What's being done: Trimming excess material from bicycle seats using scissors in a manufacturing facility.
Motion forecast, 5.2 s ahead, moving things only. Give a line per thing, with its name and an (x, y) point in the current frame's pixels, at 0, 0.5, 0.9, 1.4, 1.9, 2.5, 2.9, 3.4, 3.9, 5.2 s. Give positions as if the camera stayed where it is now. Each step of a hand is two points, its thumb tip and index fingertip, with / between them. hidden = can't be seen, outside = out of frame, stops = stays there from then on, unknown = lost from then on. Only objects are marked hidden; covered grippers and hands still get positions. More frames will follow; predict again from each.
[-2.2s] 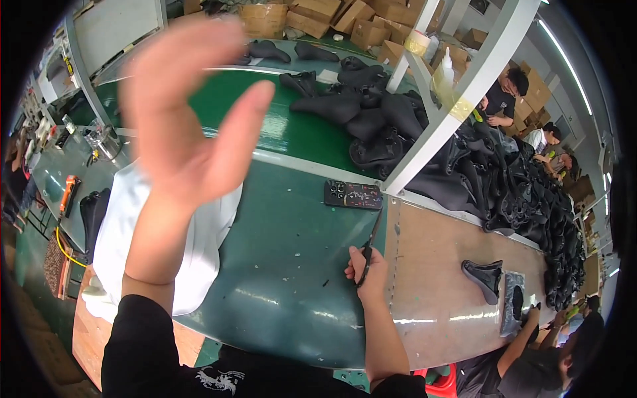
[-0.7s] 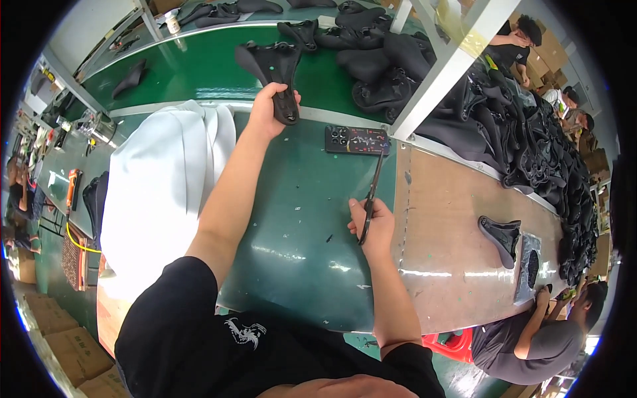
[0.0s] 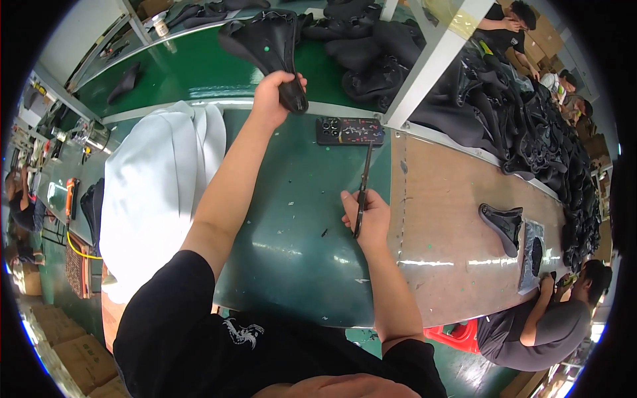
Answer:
black-handled scissors: (362, 195) (360, 198) (365, 204) (365, 195) (358, 204) (371, 262) (375, 267) (369, 257) (369, 250) (371, 250)
black bicycle seat: (269, 52) (355, 12) (355, 12) (355, 12) hidden hidden hidden hidden hidden hidden
black bicycle seat: (305, 24) (305, 24) (298, 26) (282, 35) (278, 160) (262, 209) (264, 213) (269, 217) (265, 213) (265, 213)
left hand: (292, 74)/(296, 70) (338, 42)/(332, 32) (290, 57)/(288, 39) (285, 72)/(281, 62) (295, 219)/(290, 206) (315, 251)/(315, 218) (325, 247)/(328, 235) (323, 237)/(323, 234) stops
right hand: (344, 193)/(351, 204) (340, 198)/(347, 209) (344, 203)/(350, 211) (346, 194)/(350, 202) (336, 212)/(353, 217) (371, 268)/(386, 265) (380, 275)/(393, 273) (380, 267)/(393, 261) (391, 253)/(393, 250) (384, 259)/(393, 250)

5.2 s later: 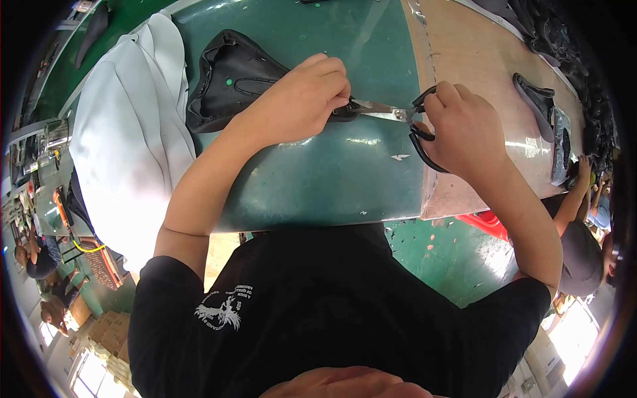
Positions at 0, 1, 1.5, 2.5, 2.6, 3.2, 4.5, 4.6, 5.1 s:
black-handled scissors: (406, 116) (415, 120) (390, 110) (430, 124) (428, 123) (408, 121) (393, 117) (392, 117) (387, 118)
left hand: (339, 100)/(337, 98) (338, 94)/(335, 93) (340, 93)/(337, 92) (338, 112)/(341, 102) (339, 114)/(342, 105) (336, 108)/(336, 104) (339, 95)/(335, 92) (339, 90)/(334, 89) (340, 87)/(337, 86)
right hand: (425, 127)/(435, 115) (432, 129)/(445, 120) (406, 119)/(420, 110) (444, 133)/(455, 127) (440, 132)/(452, 126) (425, 131)/(436, 120) (409, 123)/(421, 114) (408, 124)/(423, 118) (406, 131)/(417, 120)

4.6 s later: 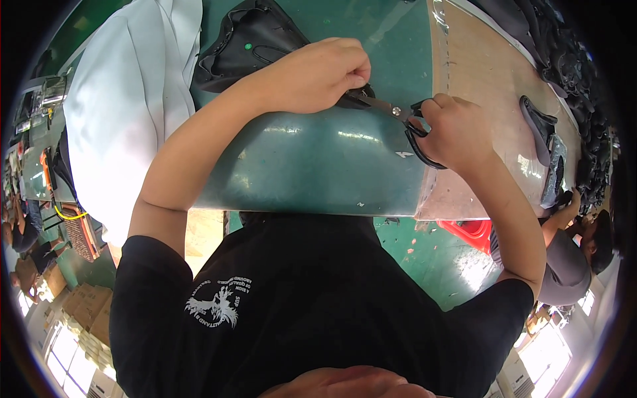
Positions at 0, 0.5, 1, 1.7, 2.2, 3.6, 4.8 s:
black-handled scissors: (403, 114) (398, 115) (412, 102) (455, 64) (447, 67) (420, 77) (439, 62)
black bicycle seat: outside outside outside outside outside (275, 10) hidden
left hand: (358, 78)/(353, 76) (360, 75)/(357, 73) (353, 48)/(352, 52) (318, 115)/(342, 80) unknown
right hand: (417, 124)/(433, 121) (415, 130)/(427, 121) (420, 115)/(438, 113) (433, 58)/(430, 72) (425, 63)/(424, 77) (397, 78)/(410, 81) (415, 62)/(417, 72)

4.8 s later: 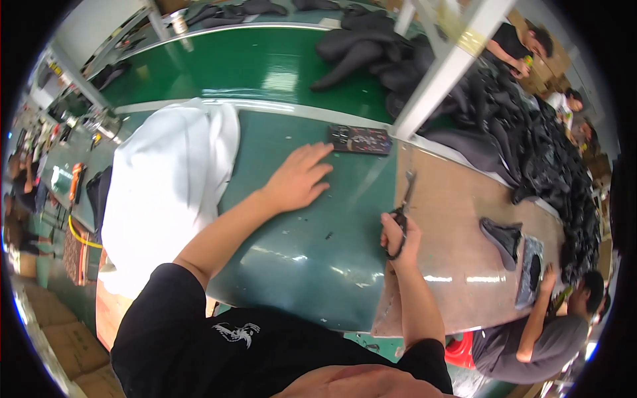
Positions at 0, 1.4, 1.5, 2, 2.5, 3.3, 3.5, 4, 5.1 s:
black-handled scissors: (402, 212) (367, 183) (370, 184) stops
left hand: (324, 186)/(329, 170) (326, 201)/(325, 186) stops
right hand: (382, 215)/(384, 222) (354, 186)/(357, 193) stops

